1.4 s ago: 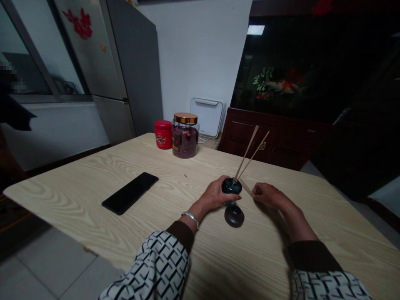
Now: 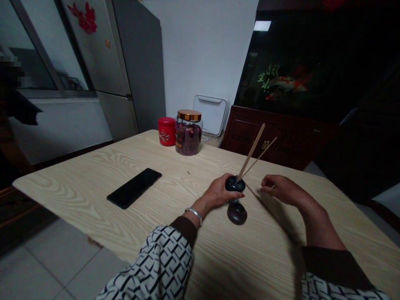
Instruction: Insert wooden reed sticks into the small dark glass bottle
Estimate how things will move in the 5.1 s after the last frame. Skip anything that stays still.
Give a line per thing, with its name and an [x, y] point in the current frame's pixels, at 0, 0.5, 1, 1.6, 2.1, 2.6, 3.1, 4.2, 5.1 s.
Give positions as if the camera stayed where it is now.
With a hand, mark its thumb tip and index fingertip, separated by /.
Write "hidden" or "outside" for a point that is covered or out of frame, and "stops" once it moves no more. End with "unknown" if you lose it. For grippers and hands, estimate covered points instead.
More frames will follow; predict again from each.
wooden reed stick: hidden hidden [299, 161] [269, 152] hidden hidden hidden hidden hidden
wooden reed stick: hidden hidden [270, 212] [270, 212] [270, 212] [265, 205] [284, 161] [260, 153] hidden
right hand: [261, 188]/[262, 188] [261, 202]/[257, 199] [295, 166]/[296, 164] [257, 162]/[261, 162] [256, 185]/[257, 186] [260, 201]/[261, 201] [282, 163]/[284, 163] [240, 174]/[244, 177] [235, 189]/[236, 180]

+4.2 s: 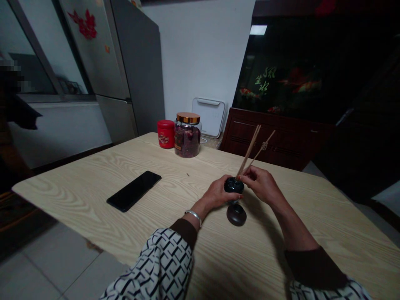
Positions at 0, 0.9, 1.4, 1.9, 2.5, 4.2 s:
small dark glass bottle: [234, 189] [234, 187] [237, 173] [243, 172] [243, 172] [233, 185]
bundle of wooden reed sticks: hidden [249, 155] [253, 145] [259, 139] [259, 139] [273, 152]
left hand: [242, 198]/[236, 181] [241, 202]/[234, 177] [230, 187]/[228, 178] unknown
right hand: [238, 175]/[242, 178] [234, 190]/[234, 181] [237, 174]/[240, 167] [303, 157]/[298, 136] [358, 153]/[346, 114] [275, 164]/[280, 172]

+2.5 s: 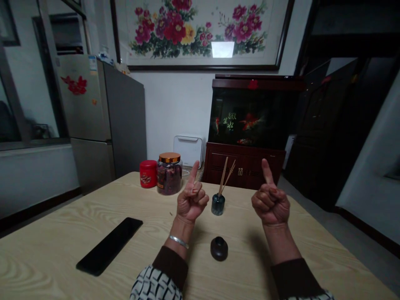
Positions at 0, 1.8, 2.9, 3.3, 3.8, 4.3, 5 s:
small dark glass bottle: [218, 204] [213, 217] stops
round dark bottle cap: [219, 248] [219, 248] [217, 195] [214, 203] [214, 203] [215, 205] [211, 203]
bundle of wooden reed sticks: [225, 176] [238, 183] hidden hidden [248, 229] stops
left hand: [198, 192]/[198, 162] [220, 226]/[215, 209] stops
right hand: [268, 185]/[262, 160] [242, 192]/[247, 198] [215, 196]/[219, 188] [213, 206]/[216, 198] [205, 205]/[218, 200] [214, 192]/[220, 188] [214, 203]/[209, 187]

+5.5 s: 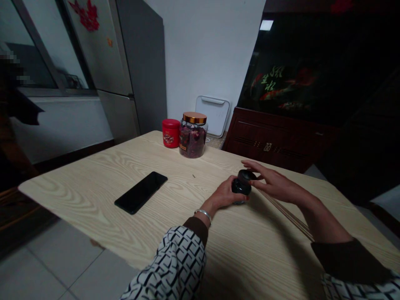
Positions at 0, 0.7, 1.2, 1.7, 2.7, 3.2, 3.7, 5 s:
small dark glass bottle: [241, 188] [239, 189] [241, 191] [249, 201] [249, 201] [244, 193] stops
round dark bottle cap: [247, 176] [246, 178] [250, 180] [253, 184] [253, 184] [245, 179] stops
right hand: [247, 179]/[240, 161] [247, 182]/[245, 164] [245, 186]/[243, 173] [301, 165]/[298, 189] [312, 158]/[297, 185] [239, 183]/[245, 177] [243, 181]/[248, 180] [245, 190]/[240, 173]

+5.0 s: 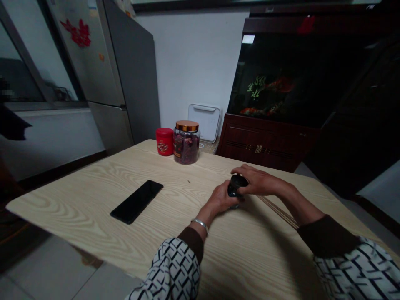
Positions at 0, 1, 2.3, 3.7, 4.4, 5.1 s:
round dark bottle cap: [239, 181] [238, 178] [241, 221] stops
bundle of wooden reed sticks: [275, 208] [275, 208] [267, 201] hidden hidden hidden
wooden reed stick: hidden hidden hidden [257, 158] [246, 159] [246, 159]
right hand: [237, 190]/[232, 175] [235, 185]/[237, 180] [271, 201]/[269, 204] [249, 168]/[251, 169] [265, 198]/[264, 199] [270, 181]/[269, 180]

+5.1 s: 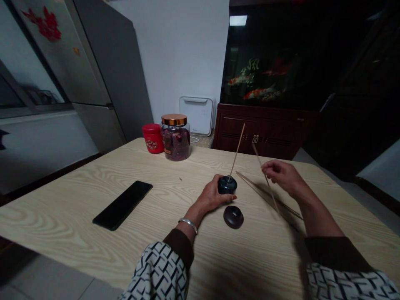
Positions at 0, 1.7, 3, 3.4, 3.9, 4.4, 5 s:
wooden reed stick: hidden hidden [275, 142] [274, 139] [240, 150] stops
left hand: [237, 198]/[227, 180] [236, 197]/[228, 181] [227, 183]/[227, 169] [235, 195]/[226, 175] [234, 195]/[227, 175] stops
right hand: [264, 172]/[264, 172] [257, 178]/[259, 178] [264, 148]/[268, 144] [262, 146]/[265, 142] [235, 165]/[236, 164] [263, 187]/[261, 189] [263, 165]/[263, 163]

